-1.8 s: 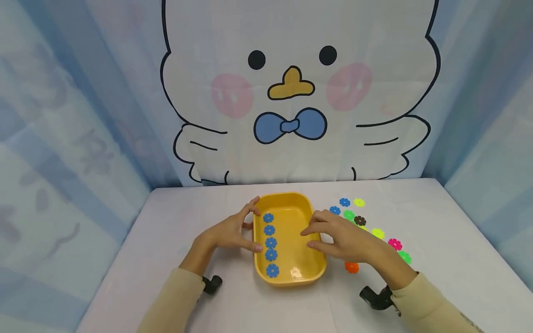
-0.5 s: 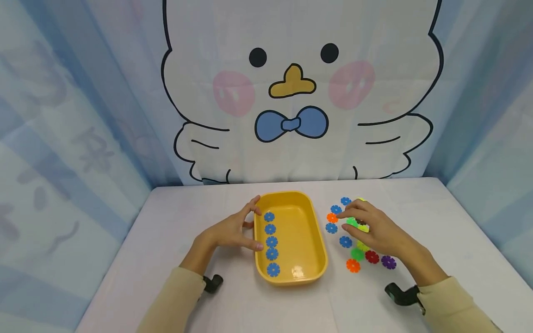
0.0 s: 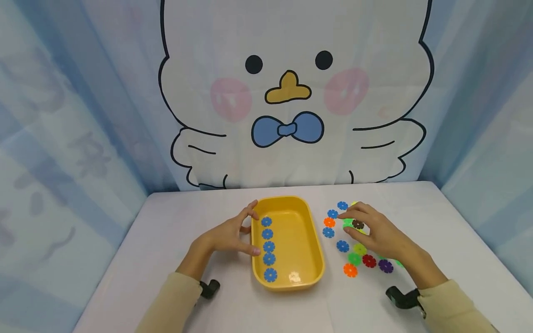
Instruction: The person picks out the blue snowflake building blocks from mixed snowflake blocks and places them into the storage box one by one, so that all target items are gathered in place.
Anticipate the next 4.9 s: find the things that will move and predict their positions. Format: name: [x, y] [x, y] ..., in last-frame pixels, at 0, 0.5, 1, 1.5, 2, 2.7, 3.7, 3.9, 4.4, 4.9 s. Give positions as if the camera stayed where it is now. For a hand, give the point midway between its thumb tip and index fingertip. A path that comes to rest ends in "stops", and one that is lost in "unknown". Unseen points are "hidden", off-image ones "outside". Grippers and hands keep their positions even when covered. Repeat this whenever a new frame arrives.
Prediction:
blue snowflake block: hidden [370, 243] [370, 243] [370, 243] [370, 243] [369, 243] [371, 244] [369, 242] [356, 232] [338, 217]
right hand: [344, 225] [348, 219] [360, 227] [366, 241] [366, 242] [366, 243] [366, 247] [365, 243] [353, 234] [336, 220]

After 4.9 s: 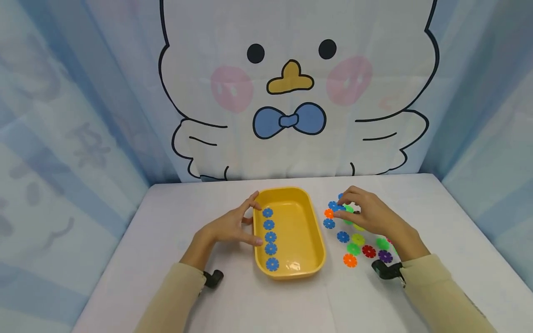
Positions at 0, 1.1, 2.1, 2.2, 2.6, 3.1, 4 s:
blue snowflake block: [339, 209] [301, 196] [277, 193] [276, 194] [275, 197] [275, 200] [279, 207]
right hand: [337, 212] [299, 199] [274, 195] [274, 197] [273, 199] [273, 202] [277, 208]

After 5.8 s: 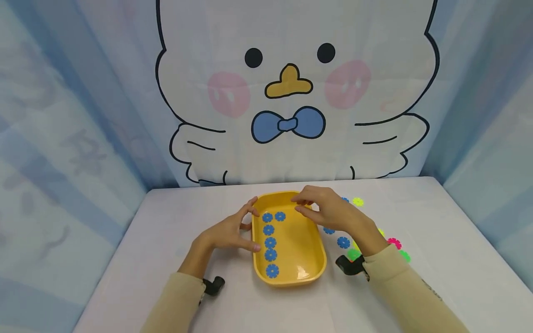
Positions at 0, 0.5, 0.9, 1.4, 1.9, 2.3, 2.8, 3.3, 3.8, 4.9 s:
right hand: [296, 207] [322, 198] [333, 200] [338, 201] [340, 197] [339, 200] [341, 200] [342, 201] [342, 203] [343, 207]

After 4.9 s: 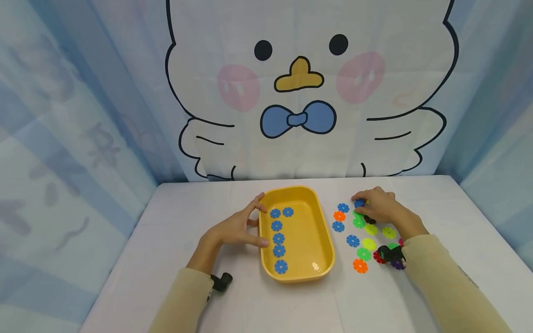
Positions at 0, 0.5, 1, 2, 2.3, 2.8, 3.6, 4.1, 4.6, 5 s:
blue snowflake block: [360, 203] [359, 203] [354, 199] [334, 197] [320, 198] [306, 201] [291, 201] [288, 213] [290, 220] [291, 224]
right hand: [353, 205] [354, 205] [348, 203] [328, 202] [316, 202] [302, 204] [287, 204] [285, 216] [287, 223] [289, 224]

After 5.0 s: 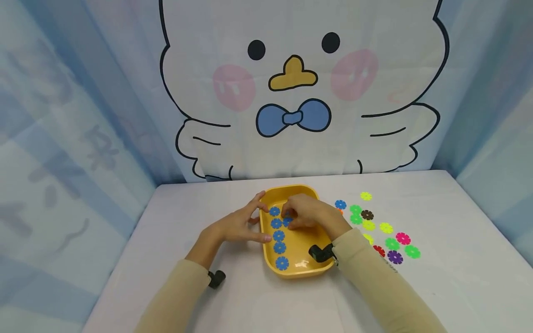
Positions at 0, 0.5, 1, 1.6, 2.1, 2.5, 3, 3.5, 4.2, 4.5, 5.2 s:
right hand: [287, 222] [287, 222] [285, 220] [297, 225] [320, 225] [346, 229] [355, 229] [359, 231] [349, 236] stops

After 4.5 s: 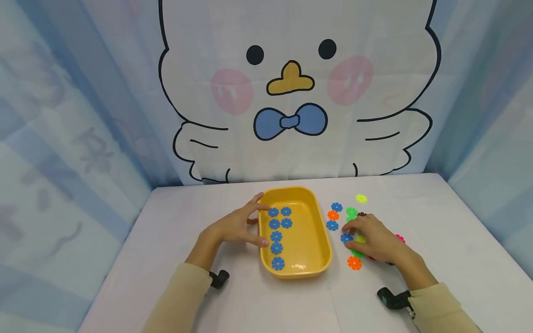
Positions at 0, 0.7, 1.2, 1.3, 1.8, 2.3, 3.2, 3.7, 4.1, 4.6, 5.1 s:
blue snowflake block: [347, 238] [346, 238] [344, 239] [344, 238] [340, 227] [332, 215] [305, 201] [292, 200] [287, 199] [282, 215] [283, 226]
right hand: [344, 238] [344, 238] [340, 241] [339, 241] [337, 230] [331, 218] [302, 205] [290, 203] [286, 201] [281, 217] [282, 229]

